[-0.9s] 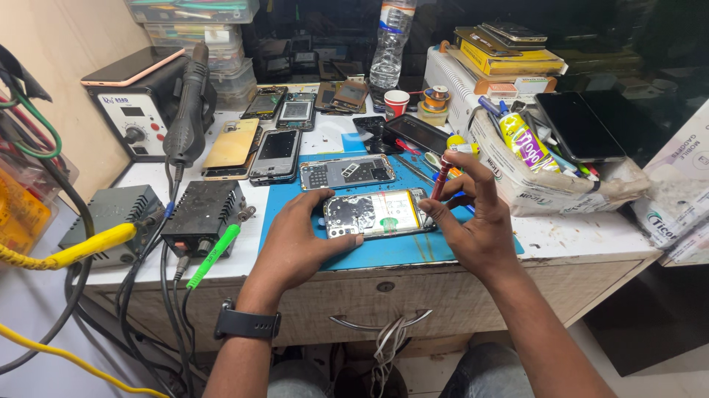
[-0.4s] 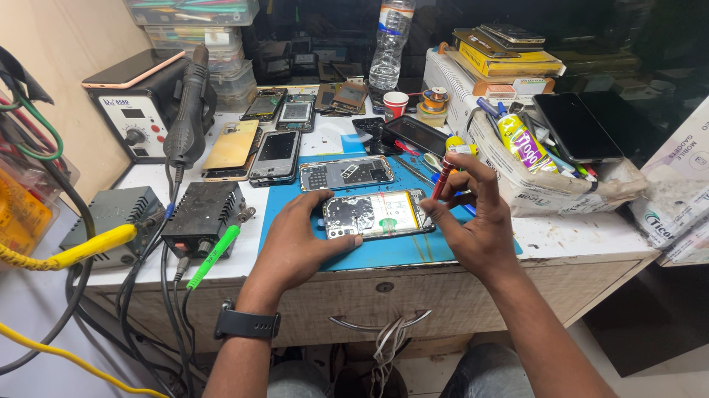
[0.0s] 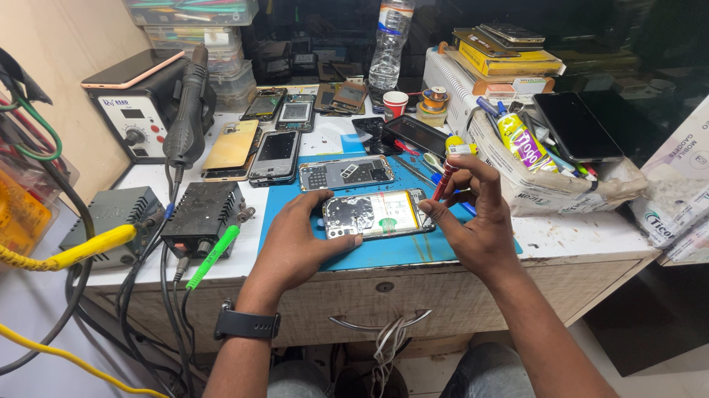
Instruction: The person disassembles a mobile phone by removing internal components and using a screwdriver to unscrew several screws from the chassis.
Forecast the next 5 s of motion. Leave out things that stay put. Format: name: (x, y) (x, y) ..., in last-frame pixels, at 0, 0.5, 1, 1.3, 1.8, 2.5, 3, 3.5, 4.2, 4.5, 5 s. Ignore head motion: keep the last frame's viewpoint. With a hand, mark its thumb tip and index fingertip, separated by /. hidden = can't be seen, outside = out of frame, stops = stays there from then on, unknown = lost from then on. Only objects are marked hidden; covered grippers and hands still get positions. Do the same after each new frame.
red precision screwdriver: (441, 188) (440, 184) (439, 188) (446, 185) (439, 180) (441, 183) (456, 173) (478, 171) (476, 173) (468, 172) (458, 177)
left hand: (357, 242)/(326, 194) (357, 241)/(326, 193) (357, 242)/(326, 193) (357, 243)/(328, 194) (357, 243)/(327, 198) (421, 232)/(416, 219) (422, 224)/(413, 225) (432, 209)/(424, 212) (420, 208)/(422, 205) (424, 220)/(422, 213) (427, 223)/(424, 219)
right hand: (421, 205)/(452, 160) (434, 199)/(454, 161) (422, 207)/(452, 158) (431, 198)/(460, 153) (428, 193)/(449, 145) (431, 193)/(453, 146) (454, 173)/(481, 136) (482, 163)/(517, 138) (478, 164)/(514, 138) (464, 169)/(498, 139) (456, 172)/(484, 144)

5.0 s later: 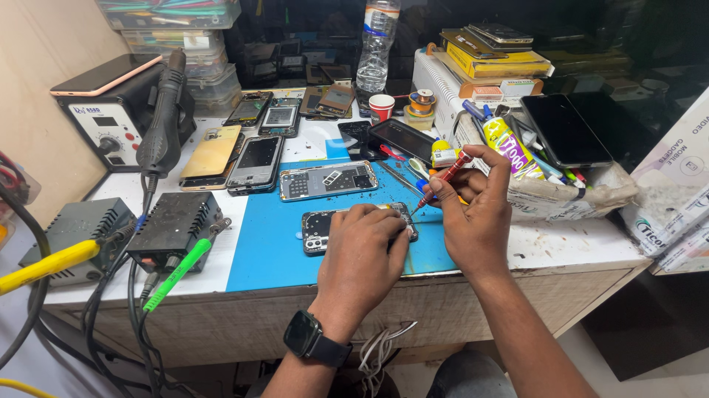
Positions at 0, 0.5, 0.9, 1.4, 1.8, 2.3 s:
red precision screwdriver: (439, 185) (443, 184) (440, 186) (437, 187) (434, 188) (420, 185)
right hand: (436, 180)/(465, 150) (440, 179)/(473, 148) (435, 179)/(467, 149) (433, 180)/(461, 149) (429, 180)/(458, 149) (408, 192)/(432, 144)

